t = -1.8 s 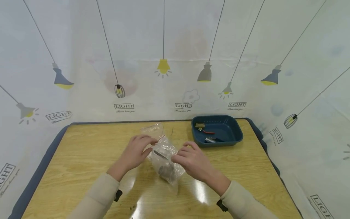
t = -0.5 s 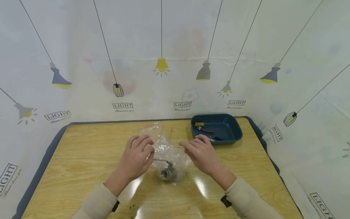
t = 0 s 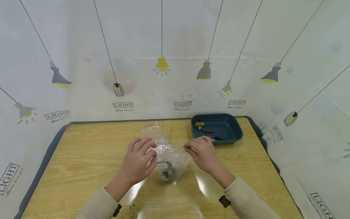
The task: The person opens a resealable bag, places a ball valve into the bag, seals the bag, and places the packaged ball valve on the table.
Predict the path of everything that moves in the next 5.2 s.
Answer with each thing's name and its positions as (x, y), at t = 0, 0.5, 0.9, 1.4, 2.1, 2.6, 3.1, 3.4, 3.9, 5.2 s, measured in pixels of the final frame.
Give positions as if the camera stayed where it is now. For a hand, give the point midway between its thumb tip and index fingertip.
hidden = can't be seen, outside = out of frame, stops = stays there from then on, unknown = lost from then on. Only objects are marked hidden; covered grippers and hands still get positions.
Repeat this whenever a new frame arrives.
clear resealable bag containing a silver ball valve: (170, 167) (169, 161) (168, 158) (173, 170) (173, 170) stops
left hand: (156, 153) (154, 148) (154, 149) (161, 159) (162, 158) stops
right hand: (185, 147) (184, 145) (185, 144) (192, 154) (173, 156) (167, 157) (166, 157) (165, 157) (165, 156) (170, 156)

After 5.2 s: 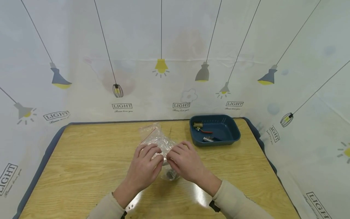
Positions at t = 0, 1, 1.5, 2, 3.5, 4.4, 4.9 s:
right hand: (169, 156) (172, 155) (173, 155) (176, 152) (181, 153) stops

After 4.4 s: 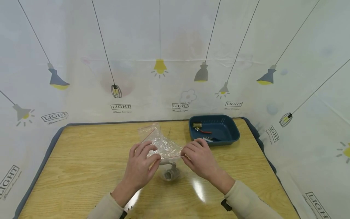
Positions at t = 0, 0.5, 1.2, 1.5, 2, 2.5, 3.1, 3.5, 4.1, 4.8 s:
right hand: (182, 154) (182, 154) (183, 154) (184, 153) (185, 153) (186, 153) (187, 152) (187, 152) (188, 151) (177, 153)

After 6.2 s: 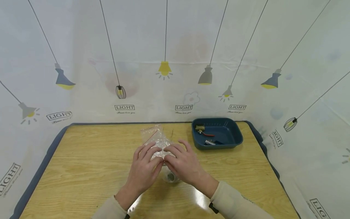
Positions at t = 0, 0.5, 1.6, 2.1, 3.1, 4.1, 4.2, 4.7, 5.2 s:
right hand: (166, 157) (167, 157) (175, 157) (183, 155) (195, 152) (193, 153) (193, 153) (189, 161) (183, 166)

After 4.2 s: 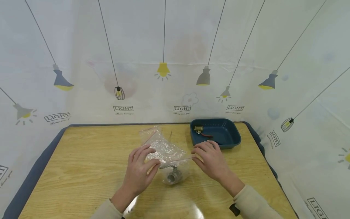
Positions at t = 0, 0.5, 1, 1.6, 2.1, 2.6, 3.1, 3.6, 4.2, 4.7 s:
clear resealable bag containing a silver ball valve: (175, 172) (174, 173) (174, 173) (174, 172) (177, 172) (185, 174) (201, 173) (215, 173) (220, 171) (223, 172)
left hand: (160, 162) (160, 162) (158, 162) (158, 161) (159, 161) (159, 160) (155, 160) (153, 159) stops
right hand: (192, 154) (188, 162) (182, 167) (183, 164) (186, 164) (193, 166) (208, 165) (221, 164) (226, 164) (232, 162)

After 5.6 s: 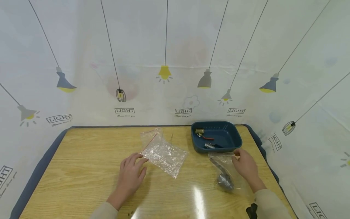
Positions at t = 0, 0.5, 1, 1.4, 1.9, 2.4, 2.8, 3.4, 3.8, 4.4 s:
left hand: (149, 161) (147, 160) (148, 158) (151, 154) (150, 147) (151, 146) (146, 153) (150, 147) (158, 145) (164, 148)
right hand: (231, 153) (207, 150) (183, 161) unknown

